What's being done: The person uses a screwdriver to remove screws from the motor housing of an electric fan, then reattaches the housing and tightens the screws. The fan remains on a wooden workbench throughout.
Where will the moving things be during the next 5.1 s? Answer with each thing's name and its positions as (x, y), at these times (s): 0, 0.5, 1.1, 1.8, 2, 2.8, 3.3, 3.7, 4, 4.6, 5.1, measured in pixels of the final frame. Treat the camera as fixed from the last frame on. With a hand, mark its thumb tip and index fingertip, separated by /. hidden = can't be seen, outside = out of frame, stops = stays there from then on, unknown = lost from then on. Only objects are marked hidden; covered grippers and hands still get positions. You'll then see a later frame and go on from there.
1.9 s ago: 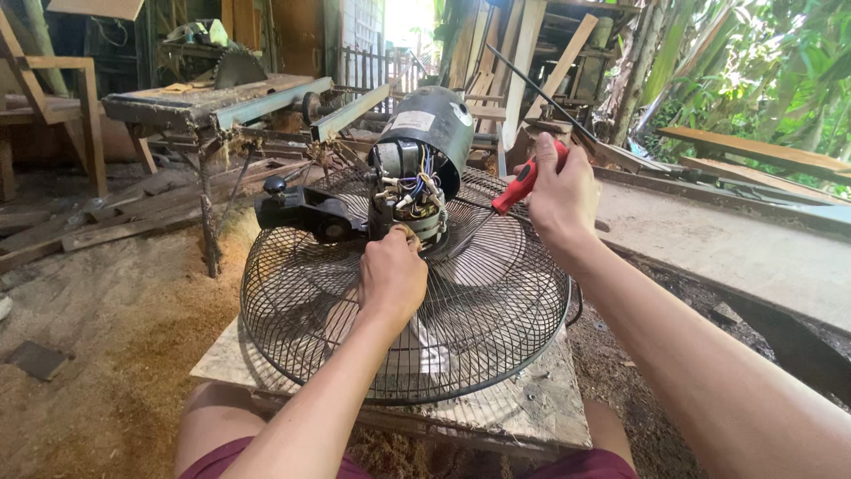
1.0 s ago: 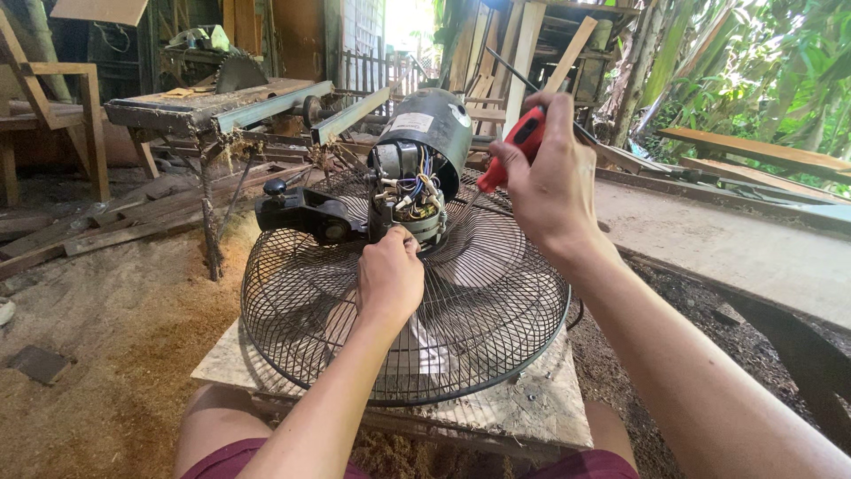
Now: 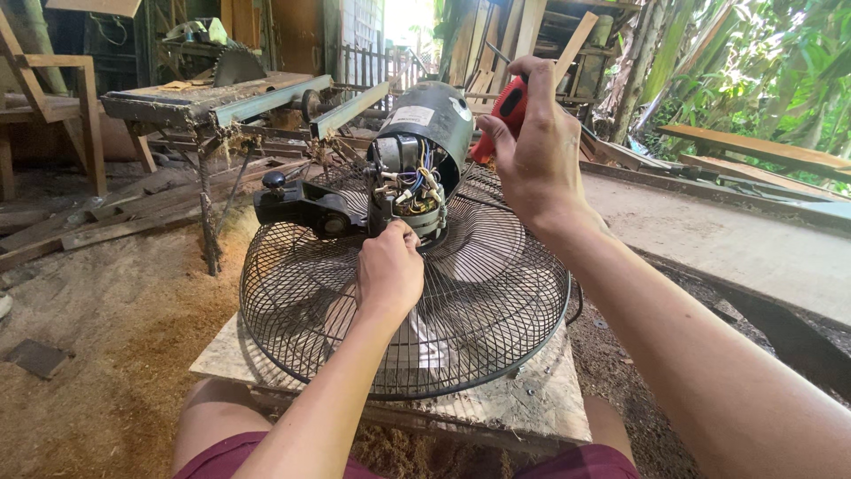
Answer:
red-handled screwdriver: (485, 145) (485, 147) (481, 144) (476, 140) (478, 142) (484, 146) (484, 143) (471, 141) stops
right hand: (486, 112)/(512, 76) (485, 115)/(517, 74) (485, 111)/(510, 73) (470, 107)/(500, 58) (473, 108)/(504, 62) (483, 112)/(510, 69) (485, 106)/(511, 66) (468, 112)/(486, 60) (461, 99)/(479, 51) (466, 92)/(460, 64) (496, 87)/(468, 51)

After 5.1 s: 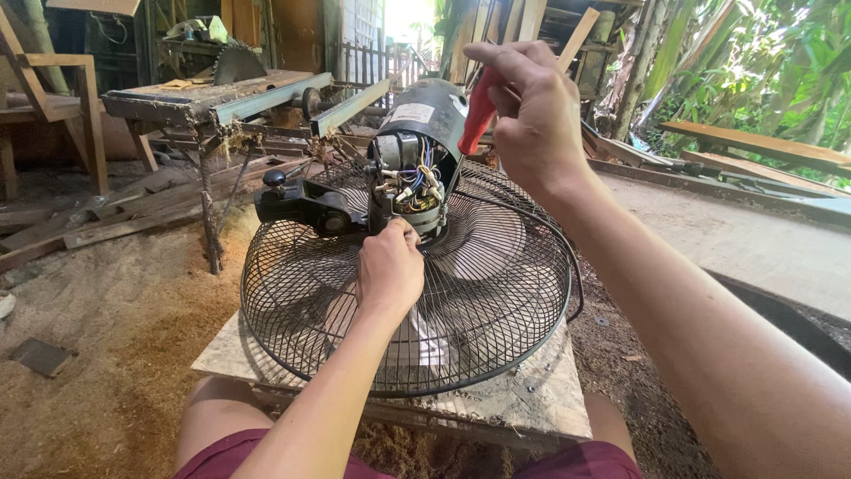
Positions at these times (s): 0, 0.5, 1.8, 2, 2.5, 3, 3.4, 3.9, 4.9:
red-handled screwdriver: (472, 133) (471, 143) (474, 136) (473, 137) (479, 139) (481, 140) (492, 141) (536, 256) (468, 201)
right hand: (497, 86)/(469, 49) (489, 88)/(487, 72) (499, 105)/(482, 47) (473, 99)/(477, 54) (509, 109)/(487, 60) (487, 96)/(506, 67) (526, 99)/(523, 64) (487, 180)/(485, 186) (446, 207)/(452, 203)

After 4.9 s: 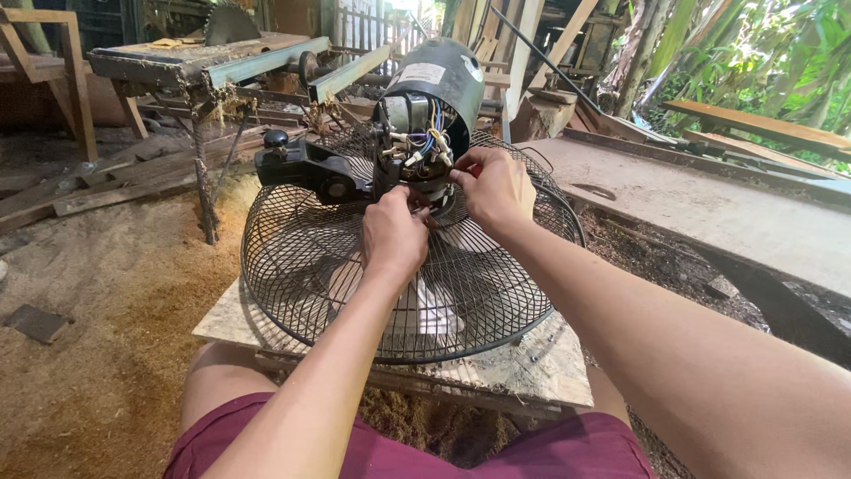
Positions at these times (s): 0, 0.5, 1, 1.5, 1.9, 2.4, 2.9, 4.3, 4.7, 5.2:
red-handled screwdriver: (475, 170) (476, 174) (475, 175) (474, 176) (473, 177) (493, 205) (513, 234) hidden hidden (518, 234)

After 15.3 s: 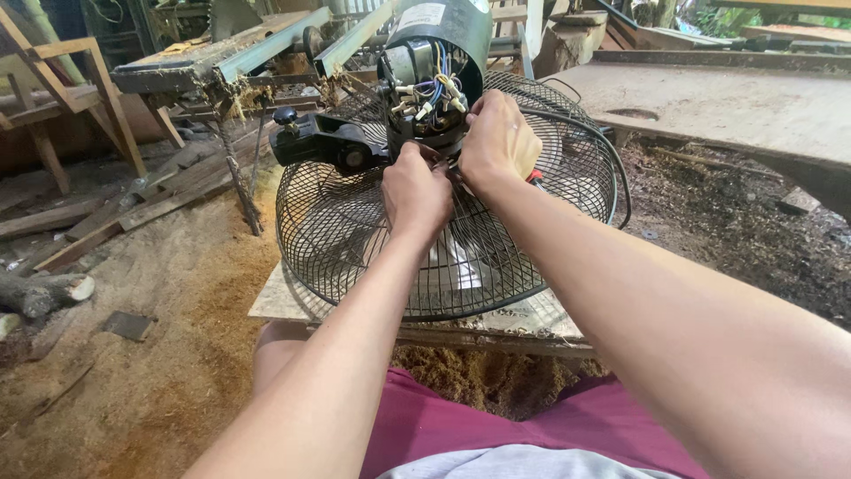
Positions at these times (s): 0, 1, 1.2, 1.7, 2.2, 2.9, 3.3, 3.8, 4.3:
red-handled screwdriver: (535, 176) (541, 174) (543, 173) (545, 174) (544, 174) (493, 165) (462, 160) (460, 173) (558, 209)
left hand: (440, 166)/(429, 159) (440, 164)/(428, 159) (439, 164)/(427, 159) (438, 166)/(427, 159) (439, 164)/(429, 159) (438, 164)/(426, 159) (433, 150)/(428, 150) (433, 150)/(429, 154) (428, 164)/(428, 161)
right hand: (474, 113)/(479, 115) (469, 117)/(477, 120) (468, 114)/(480, 116) (466, 121)/(476, 119) (465, 118)/(475, 120) (487, 96)/(494, 99) (442, 133)/(446, 138) (439, 143)/(438, 143) (436, 160)/(436, 154)

